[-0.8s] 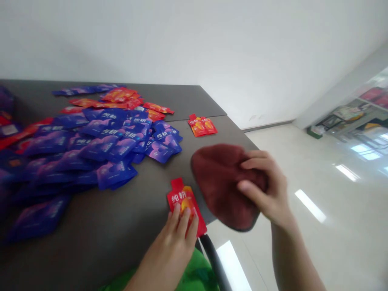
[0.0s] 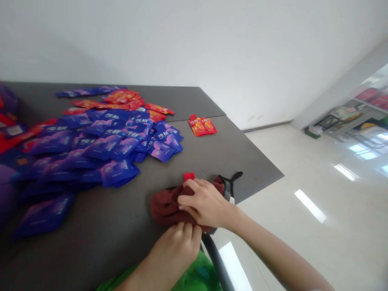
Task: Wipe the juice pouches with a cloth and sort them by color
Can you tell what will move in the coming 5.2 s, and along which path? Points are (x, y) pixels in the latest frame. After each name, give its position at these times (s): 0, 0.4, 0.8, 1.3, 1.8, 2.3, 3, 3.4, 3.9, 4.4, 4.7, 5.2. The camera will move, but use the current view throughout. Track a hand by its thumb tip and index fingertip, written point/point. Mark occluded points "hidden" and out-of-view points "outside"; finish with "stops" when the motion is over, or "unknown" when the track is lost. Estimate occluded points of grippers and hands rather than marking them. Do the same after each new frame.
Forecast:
dark red cloth with black trim: (182, 205) (201, 163) (198, 163) (226, 155) (177, 200) (189, 182) (218, 156) (256, 148) (258, 155) (254, 153) stops
red juice pouch: (190, 179) (194, 202) (198, 201) (178, 184) (179, 168) (181, 200) (187, 201) (195, 199) (193, 192) (186, 119) (197, 123) (185, 126)
left hand: (186, 231)/(193, 230) (186, 229)/(198, 219) (195, 224)/(203, 223) (171, 212)/(170, 192) (172, 213)/(175, 202) (177, 218)/(188, 212) (148, 205)/(144, 198) (198, 221)/(207, 193) (191, 167)/(190, 146) (185, 114)/(179, 104) (204, 114)/(198, 104) (199, 112)/(197, 103)
right hand: (183, 204)/(184, 204) (197, 169)/(198, 170) (198, 161)/(198, 162) (234, 151)/(234, 153) (170, 199)/(165, 197) (189, 181)/(191, 182) (225, 149)/(224, 149) (273, 148)/(269, 150) (273, 157)/(270, 158) (266, 157)/(264, 157) stops

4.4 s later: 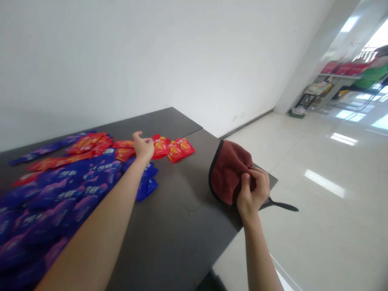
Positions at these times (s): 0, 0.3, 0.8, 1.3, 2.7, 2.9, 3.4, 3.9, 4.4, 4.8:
dark red cloth with black trim: (232, 171) (229, 172) (230, 173) (220, 178) outside (135, 270) outside (145, 246) (147, 223) (166, 198)
red juice pouch: (159, 147) (168, 150) (159, 155) stops
red juice pouch: (123, 145) (123, 145) (123, 145) (135, 140) (147, 232) (151, 266) (150, 228) (162, 271) (165, 265) (160, 273)
left hand: (155, 143)/(146, 135) (172, 139)/(165, 130) (169, 136)/(166, 128) (136, 137)/(135, 134) outside outside outside outside outside/(175, 285) outside
right hand: (245, 174)/(243, 174) (244, 172)/(242, 172) (243, 174)/(243, 173) (230, 175)/(231, 172) outside (134, 260)/(130, 256) outside (144, 248)/(151, 245) (146, 225)/(154, 222) (164, 197)/(166, 194)

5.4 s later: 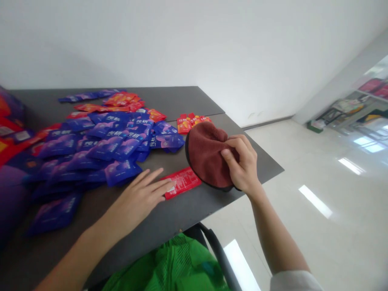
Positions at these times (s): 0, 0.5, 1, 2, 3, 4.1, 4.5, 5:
dark red cloth with black trim: (210, 155) (180, 190) (174, 190) (219, 147) (224, 146) (244, 148) stops
red juice pouch: (181, 182) (185, 165) (180, 169) (176, 167) (170, 149) (196, 119) stops
left hand: (165, 199)/(175, 189) (178, 212)/(178, 218) (185, 211)/(191, 216) (162, 187)/(174, 180) (151, 162)/(171, 154) (204, 126)/(200, 117) (179, 112)/(177, 108) (174, 122)/(172, 117)
right hand: (222, 148)/(220, 149) (176, 181)/(173, 179) (173, 192)/(175, 190) (230, 143)/(228, 145) (238, 144)/(236, 143) (255, 148)/(256, 146) stops

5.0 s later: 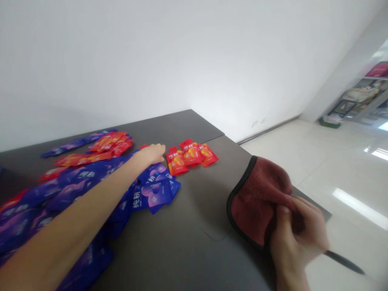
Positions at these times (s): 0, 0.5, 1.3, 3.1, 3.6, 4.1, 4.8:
dark red cloth with black trim: (259, 202) (258, 196) outside (207, 219) outside outside (211, 215)
red juice pouch: (145, 149) (168, 121) hidden outside outside (160, 261) outside
left hand: (165, 159)/(164, 153) (136, 164)/(162, 145) outside outside unknown
right hand: (281, 204)/(283, 200) (281, 201)/(282, 196) outside (231, 213)/(230, 211) outside outside (221, 203)/(220, 200)

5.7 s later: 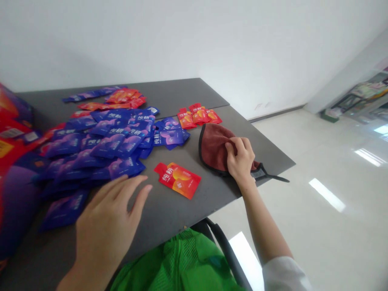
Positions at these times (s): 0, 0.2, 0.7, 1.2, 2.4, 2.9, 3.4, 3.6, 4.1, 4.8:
dark red cloth with black trim: (217, 149) (221, 147) (219, 149) (246, 151) (239, 153) (239, 154) (238, 152) (242, 146) (179, 205) (175, 224)
red juice pouch: (179, 179) (180, 176) (170, 205) (145, 151) (192, 116) stops
red juice pouch: hidden hidden hidden hidden hidden (125, 97) (165, 84) (193, 129) (189, 152) (184, 177)
left hand: (151, 186)/(148, 173) (203, 180)/(195, 153) (206, 245)/(202, 206) (150, 152)/(176, 125) (192, 102)/(191, 95) (138, 90)/(136, 84) (160, 83)/(168, 86) (184, 137)/(198, 140) (209, 239)/(197, 229) (195, 270)/(195, 244)
right hand: (229, 143)/(227, 143) (232, 143)/(230, 142) (229, 143)/(227, 141) (263, 154)/(262, 151) (254, 155)/(256, 152) (253, 154)/(252, 154) (253, 151)/(254, 150) (258, 147)/(258, 147) (182, 209)/(174, 194) (176, 214)/(175, 210)

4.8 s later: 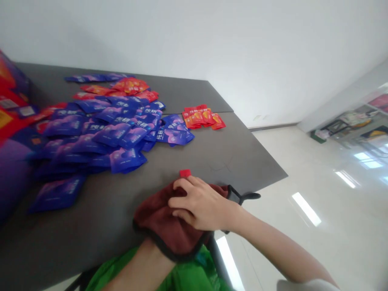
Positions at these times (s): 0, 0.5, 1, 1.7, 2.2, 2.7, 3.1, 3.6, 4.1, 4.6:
dark red cloth with black trim: (175, 220) (185, 165) (183, 201) (185, 195) (186, 200) (193, 163) (196, 162) (198, 162) (184, 169) (183, 181)
red juice pouch: (185, 175) (188, 202) (183, 172) (187, 172) (185, 175) (191, 196) (193, 198) (165, 190) (170, 197) (174, 195)
left hand: (189, 266)/(191, 242) (181, 225)/(190, 215) (187, 229)/(191, 226) (185, 225)/(191, 224) (188, 221)/(195, 222) (183, 221)/(191, 219) (189, 220)/(197, 222) (153, 210)/(150, 191) (156, 217)/(167, 210) (161, 216)/(172, 212)
right hand: (177, 210)/(175, 206) (189, 156)/(189, 158) (177, 216)/(172, 210) (174, 199)/(174, 200) (182, 200)/(181, 204) (186, 161)/(185, 164) (183, 166)/(181, 166) (200, 151)/(202, 159) (164, 173)/(159, 170) (166, 184)/(164, 183)

